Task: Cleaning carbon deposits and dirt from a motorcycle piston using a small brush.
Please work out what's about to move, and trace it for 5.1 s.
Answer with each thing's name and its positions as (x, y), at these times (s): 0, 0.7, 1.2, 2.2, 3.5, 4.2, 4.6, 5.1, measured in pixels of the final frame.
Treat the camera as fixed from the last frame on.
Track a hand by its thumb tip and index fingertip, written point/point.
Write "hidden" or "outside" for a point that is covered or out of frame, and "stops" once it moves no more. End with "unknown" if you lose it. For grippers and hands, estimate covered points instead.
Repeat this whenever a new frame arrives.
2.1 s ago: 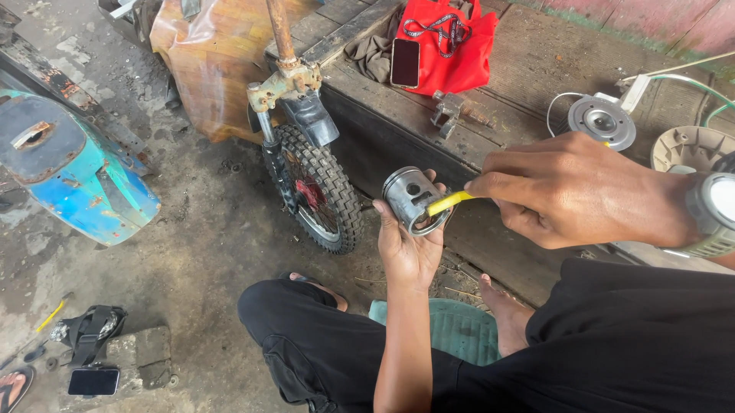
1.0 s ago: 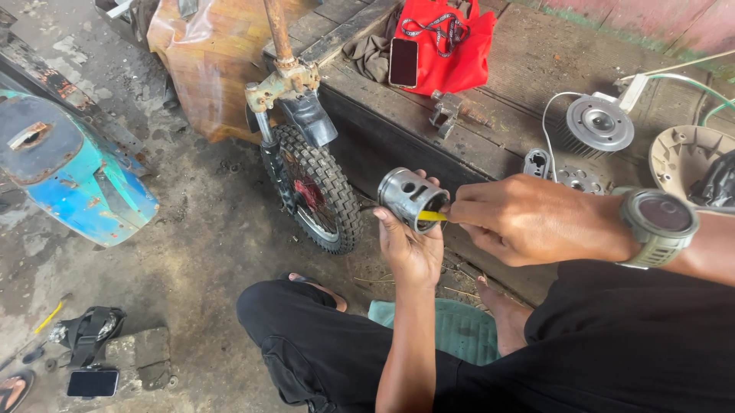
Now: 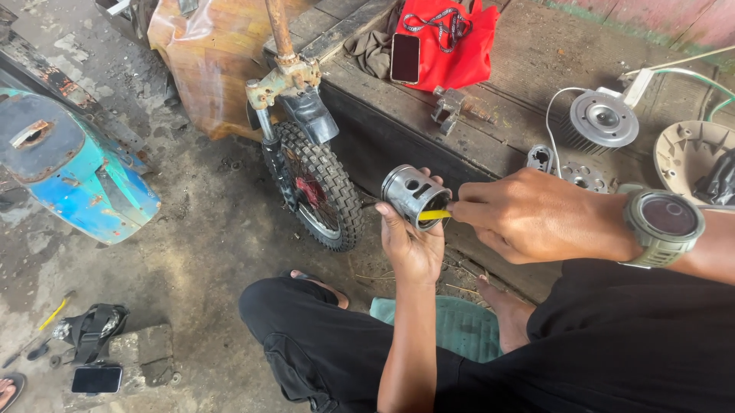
metal piston: (416, 196) (412, 195) (409, 193) (397, 192) (417, 187) (421, 189) (425, 190) (419, 191)
yellow toothbrush: (450, 213) (451, 212) (454, 192) (481, 161) (470, 181) (472, 164) (469, 178) (491, 154)
left hand: (381, 209)/(408, 173) (377, 208)/(403, 172) (377, 205)/(397, 173) (369, 208)/(381, 179) (397, 205)/(403, 173) (397, 202)/(407, 175) (401, 203)/(411, 177) (390, 199)/(410, 175)
right hand: (484, 222)/(464, 216) (489, 214)/(478, 217) (500, 205)/(476, 199) (512, 180)/(501, 176) (472, 190)/(459, 179) (469, 175)/(482, 149) (463, 194)/(468, 172) (498, 169)/(501, 159)

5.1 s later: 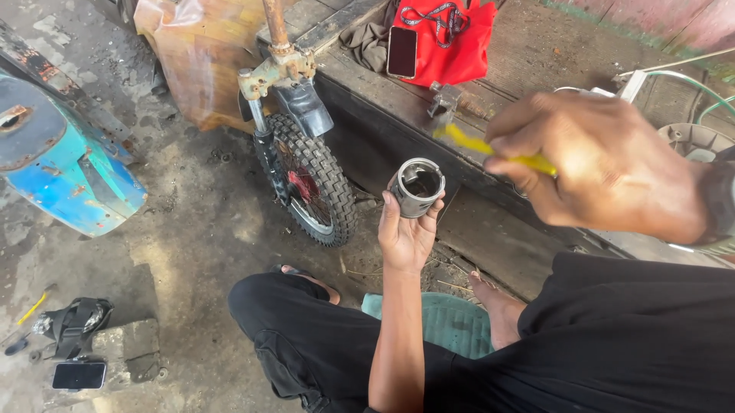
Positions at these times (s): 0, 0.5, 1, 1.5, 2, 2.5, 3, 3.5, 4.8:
metal piston: (417, 187) (427, 191) (423, 194) (418, 190) (416, 190) (420, 196) (438, 203) (431, 199) (428, 198)
yellow toothbrush: (496, 151) (469, 191) (473, 188) (473, 195) (472, 179) (482, 176) (465, 182) (465, 196) (500, 169)
left hand: (388, 195)/(408, 170) (392, 190)/(422, 166) (387, 189)/(428, 178) (386, 190)/(412, 166) (385, 192)/(403, 168) (385, 186)/(411, 184) (413, 190)/(451, 196) (404, 185)/(448, 189) (395, 190)/(419, 185)
right hand: (502, 167)/(506, 156) (523, 174)/(476, 190) (521, 190)/(489, 200) (470, 211)/(481, 191) (473, 196)/(483, 174) (476, 188)/(497, 175) (458, 196)/(461, 181) (465, 197)/(461, 204) (486, 181)/(495, 166)

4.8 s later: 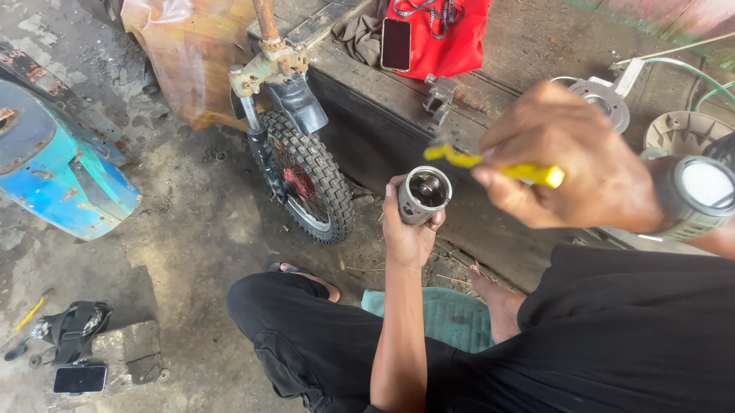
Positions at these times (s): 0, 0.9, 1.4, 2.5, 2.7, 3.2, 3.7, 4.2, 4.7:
yellow toothbrush: (496, 165) (476, 170) (467, 172) (465, 177) (469, 172) (463, 195) (470, 188) (464, 199) (471, 193)
left hand: (390, 187)/(414, 181) (390, 184)/(416, 177) (396, 187)/(414, 178) (399, 187)/(420, 180) (398, 189)/(421, 182) (395, 184)/(424, 185) (399, 189)/(417, 186) (401, 188)/(422, 184) (396, 187)/(439, 190)
right hand: (481, 178)/(490, 162) (470, 182)/(479, 165) (460, 182)/(465, 168) (458, 194)/(458, 174) (462, 188)/(467, 165) (464, 188)/(462, 195) (464, 195)/(468, 188) (469, 189)/(460, 200) (463, 201)/(471, 194)

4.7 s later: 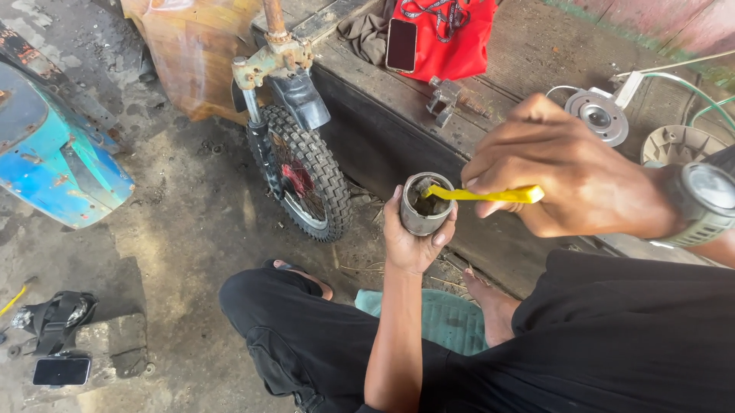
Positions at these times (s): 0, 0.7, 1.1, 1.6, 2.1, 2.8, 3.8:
yellow toothbrush: (481, 195) (478, 215) (468, 225) (460, 225) (459, 229) (488, 219) (476, 224)
left hand: (400, 187)/(444, 193) (413, 185)/(455, 204) (412, 185)/(450, 205) (402, 185)/(424, 189) (403, 182)/(438, 198) (394, 185)/(431, 189) (388, 187)/(417, 173)
right hand: (473, 203)/(481, 196) (500, 195)/(486, 222) (478, 225)/(478, 236) (475, 227)/(476, 231) (465, 240)/(477, 243) (500, 238)/(491, 224) (490, 232)/(478, 226)

